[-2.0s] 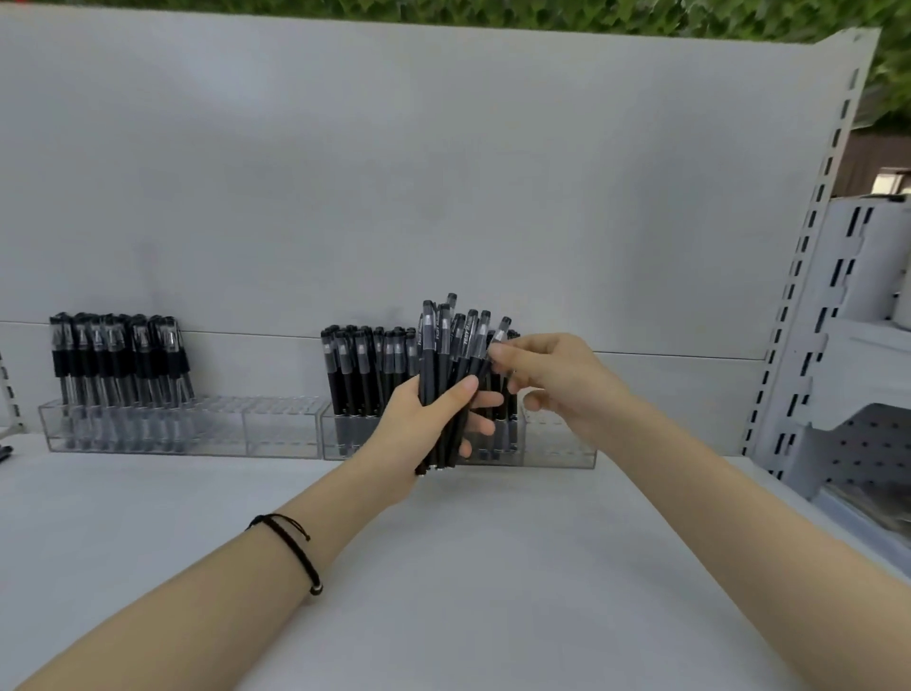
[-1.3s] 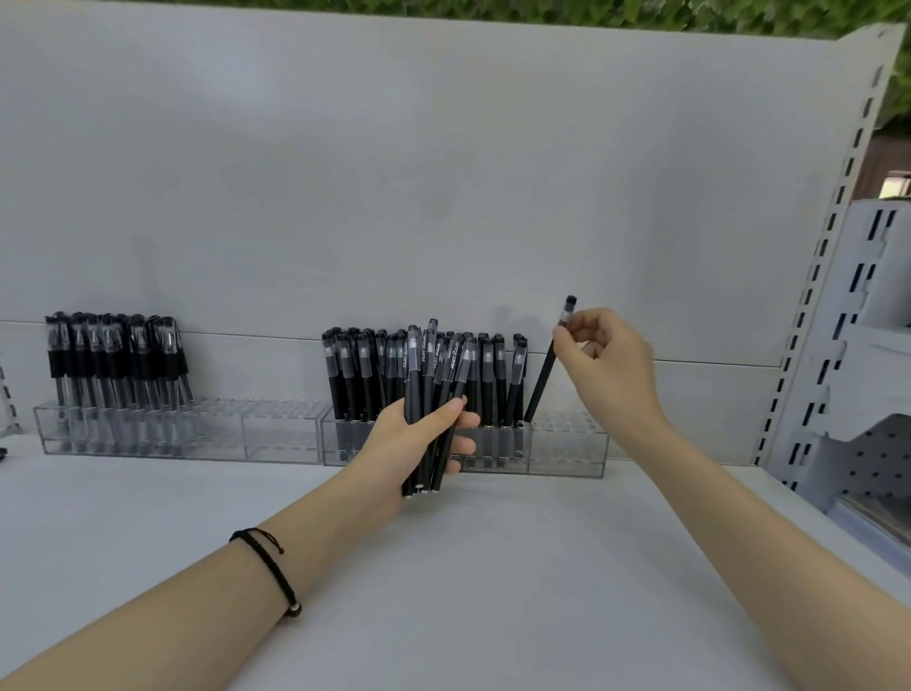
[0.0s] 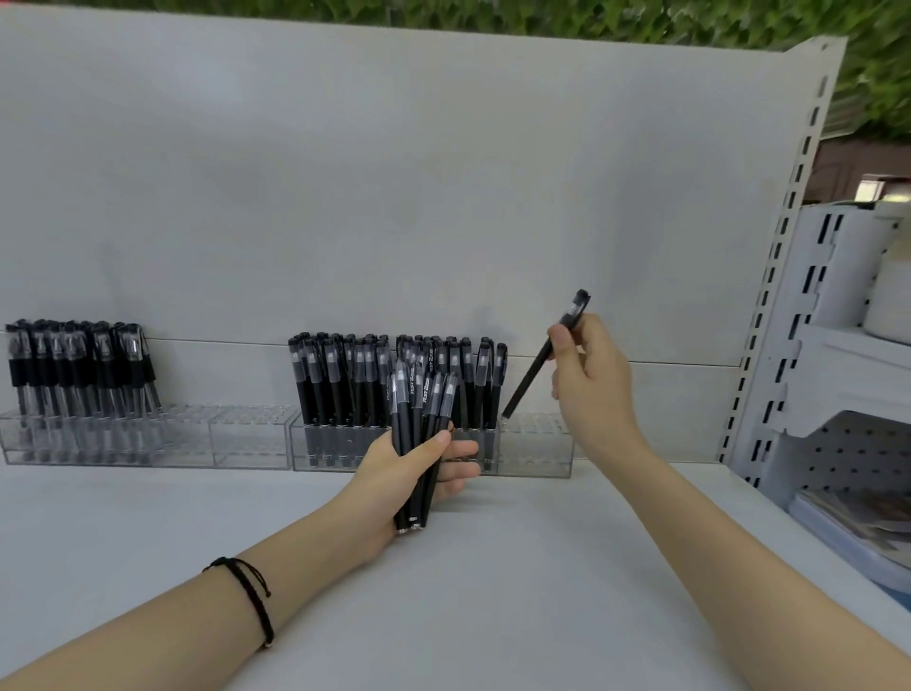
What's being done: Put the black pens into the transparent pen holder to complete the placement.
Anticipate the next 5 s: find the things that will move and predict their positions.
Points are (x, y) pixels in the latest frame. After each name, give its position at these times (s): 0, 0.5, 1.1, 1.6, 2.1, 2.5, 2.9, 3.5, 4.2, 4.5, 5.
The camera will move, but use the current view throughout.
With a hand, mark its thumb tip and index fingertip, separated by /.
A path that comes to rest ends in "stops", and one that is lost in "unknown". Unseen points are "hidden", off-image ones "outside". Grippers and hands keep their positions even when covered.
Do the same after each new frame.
black pen: (545, 355) (512, 390) (504, 398) hidden hidden hidden hidden hidden hidden hidden hidden
black pen: hidden hidden (452, 447) (459, 431) (534, 362) (514, 384) (506, 398) hidden hidden hidden hidden
black pen: hidden hidden hidden hidden hidden hidden hidden (457, 449) (531, 375) (503, 399) hidden
left hand: (449, 430)/(458, 430) (453, 427)/(463, 429) (459, 428)/(466, 430) (457, 424)/(466, 415) (461, 429)/(469, 432) (464, 433)/(471, 434) (469, 439)/(470, 440) (462, 428)/(472, 438) (459, 430)/(466, 446) (462, 429)/(472, 446) (458, 420)/(473, 434)
right hand: (554, 327)/(550, 346) (519, 352)/(528, 373) (505, 379)/(514, 396) (470, 385)/(471, 396) (546, 339)/(549, 342) (515, 360)/(522, 364) (510, 385)/(511, 386) (473, 390)/(482, 404) (548, 330)/(542, 332) (500, 357)/(509, 342) (468, 376)/(480, 384)

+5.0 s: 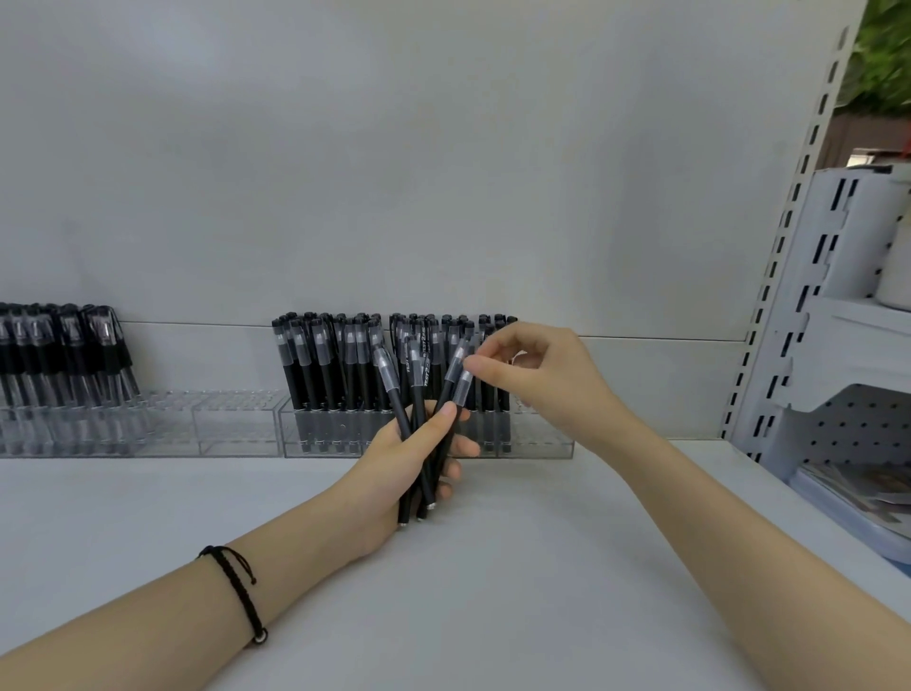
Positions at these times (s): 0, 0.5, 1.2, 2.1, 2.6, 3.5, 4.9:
black pen: (451, 420) (458, 406) (528, 358) (519, 371) (519, 371) hidden hidden
black pen: hidden hidden (439, 402) (446, 399) (561, 322) (528, 355) hidden
black pen: hidden hidden hidden hidden hidden (453, 418) (518, 377)
right hand: (468, 355)/(480, 364) (470, 367)/(475, 361) (536, 322)/(537, 315) (454, 367)/(457, 378) (578, 295)/(573, 289) (461, 382)/(465, 397) (499, 364)/(522, 392)

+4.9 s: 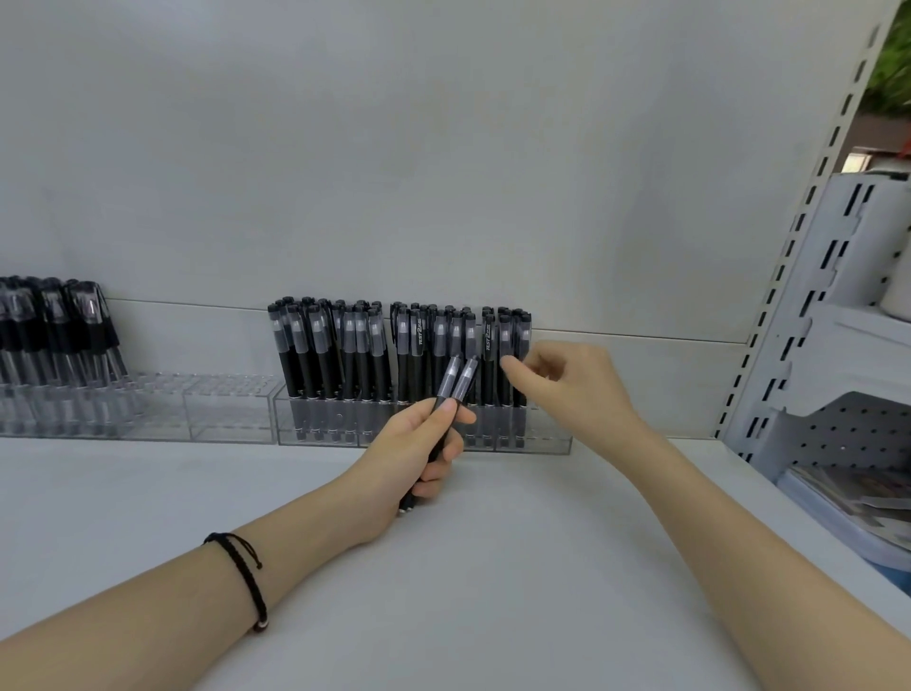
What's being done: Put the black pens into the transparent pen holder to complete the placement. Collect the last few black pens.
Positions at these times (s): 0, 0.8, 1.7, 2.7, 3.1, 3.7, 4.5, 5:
black pen: (444, 425) (593, 328) (544, 355) (543, 320) (543, 320) (543, 320) hidden hidden
black pen: (430, 427) (439, 433) (441, 434) (445, 432) (490, 383) (567, 340) (551, 366) (551, 366)
left hand: (451, 400)/(473, 421) (461, 403)/(479, 433) (463, 403)/(481, 430) (459, 401)/(474, 431) (480, 426)/(468, 444) (488, 466)/(466, 452) (414, 407)/(387, 416) (44, 462)/(41, 452)
right hand: (502, 359)/(525, 389) (634, 285)/(638, 290) (558, 319)/(561, 315) (495, 339)/(503, 366) (509, 329)/(499, 350) (575, 301)/(572, 304) (443, 420)/(434, 381) (174, 454)/(178, 395)

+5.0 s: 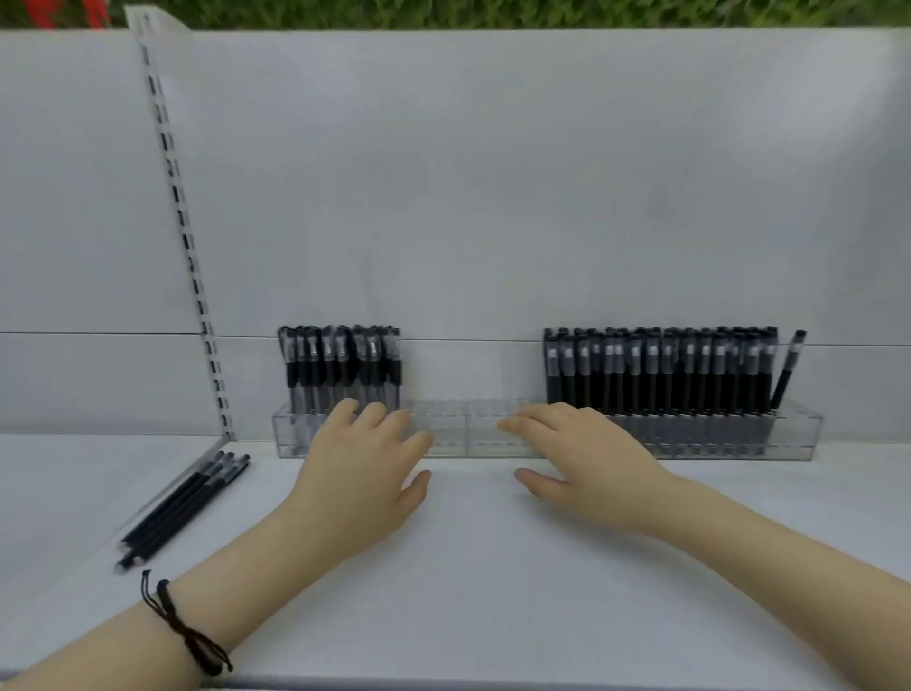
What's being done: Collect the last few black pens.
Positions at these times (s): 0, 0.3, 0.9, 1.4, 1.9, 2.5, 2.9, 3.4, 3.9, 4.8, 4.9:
black pen: (191, 511) (191, 511) (197, 515) (266, 496) (201, 431) (162, 403) (167, 407) (171, 410) (173, 418) (189, 423) (200, 434)
black pen: (179, 513) (179, 513) (179, 513) (179, 513) (179, 513) (179, 513) (198, 518) (285, 490) (287, 477) (221, 434) (222, 421)
black pen: (177, 504) (177, 504) (177, 504) (177, 504) (177, 504) (177, 504) (201, 502) (264, 486) (258, 471) (225, 401) (229, 389)
left hand: (403, 473)/(379, 467) (231, 424)/(223, 430) (199, 404)/(206, 410) (214, 406)/(217, 419) (220, 398)/(239, 426) (170, 373)/(189, 398) (177, 376)/(194, 402) (183, 378)/(199, 405) (190, 387)/(203, 407) (201, 391)/(234, 399) (217, 401)/(250, 413)
right hand: (503, 464)/(485, 415) (296, 440)/(296, 404) (205, 472)/(247, 476) (246, 476)/(259, 471) (216, 401)/(227, 404) (165, 485)/(211, 480) (195, 480)/(216, 458) (231, 487)/(256, 450) (237, 462)/(248, 457) (226, 394)/(220, 393) (233, 381)/(226, 382)

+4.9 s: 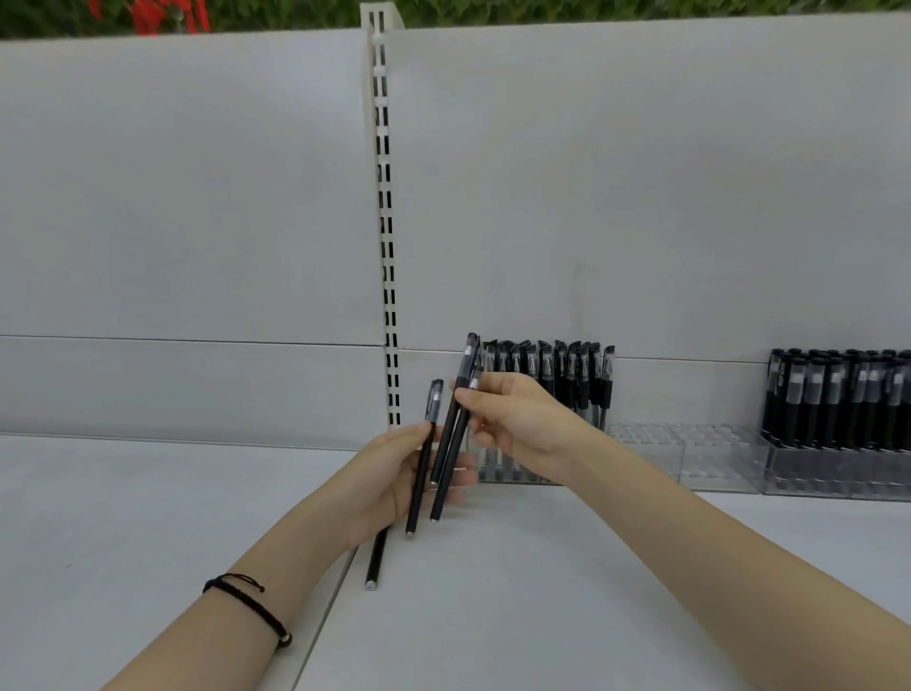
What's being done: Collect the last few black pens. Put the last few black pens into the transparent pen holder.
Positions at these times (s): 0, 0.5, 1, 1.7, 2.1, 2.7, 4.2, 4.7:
black pen: (423, 457) (422, 449) (361, 414) (379, 436) (401, 439) (425, 457) outside outside
black pen: (454, 445) (435, 449) (380, 408) (397, 440) (422, 436) (443, 460) outside outside
black pen: (453, 409) (443, 411) (370, 380) (391, 408) (422, 401) (440, 455) outside outside
black pen: (380, 541) (380, 541) (376, 533) (425, 419) (441, 420) (462, 463) outside outside
left hand: (430, 420)/(463, 435) (451, 420)/(457, 448) (379, 383)/(401, 390) (404, 401)/(427, 423) (434, 420)/(448, 423) (459, 435)/(462, 442) outside outside
right hand: (451, 399)/(448, 401) (442, 397)/(452, 405) (364, 508)/(413, 505) (428, 410)/(426, 415) (423, 391)/(431, 393) (435, 378)/(437, 386) outside outside

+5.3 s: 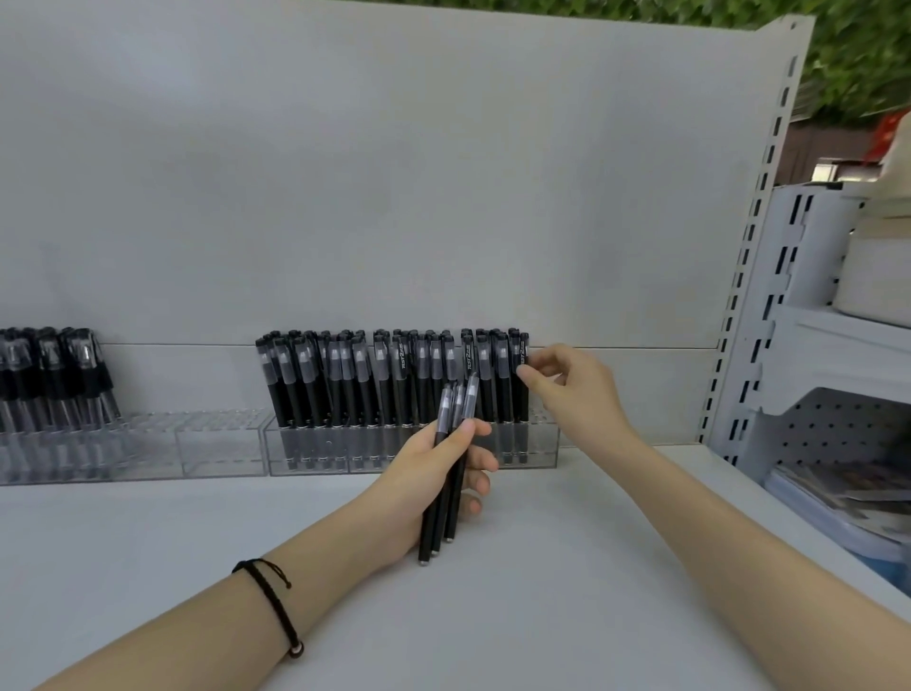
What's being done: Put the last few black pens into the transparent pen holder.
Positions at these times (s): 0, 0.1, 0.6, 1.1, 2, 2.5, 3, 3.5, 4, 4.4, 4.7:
black pen: (436, 476) (435, 478) (440, 479) (442, 472) (437, 482) (442, 474) (441, 481) (438, 483) (447, 480) (452, 474) (532, 384)
black pen: (460, 459) (459, 461) (475, 453) (506, 394) (536, 391) (533, 368) (533, 368) (533, 368) hidden hidden hidden
black pen: (447, 467) (447, 469) (456, 468) (460, 451) (462, 462) (466, 450) (474, 434) (565, 349) (538, 386) (538, 359) hidden
left hand: (477, 418)/(494, 431) (477, 418)/(494, 431) (482, 421)/(488, 431) (480, 414)/(496, 411) (474, 418)/(493, 432) (476, 414)/(493, 418) (470, 409)/(485, 436) (457, 428)/(479, 437) (464, 426)/(485, 430) (469, 411)/(486, 435) (483, 436)/(492, 459)
right hand: (521, 363)/(522, 362) (523, 364)/(524, 363) (519, 361)/(529, 376) (523, 345)/(519, 354) (531, 353)/(538, 342) (482, 375)/(489, 402) (481, 388)/(487, 406) (576, 316)/(572, 318) (531, 372)/(557, 360) (462, 399)/(465, 420) (564, 326)/(560, 333)

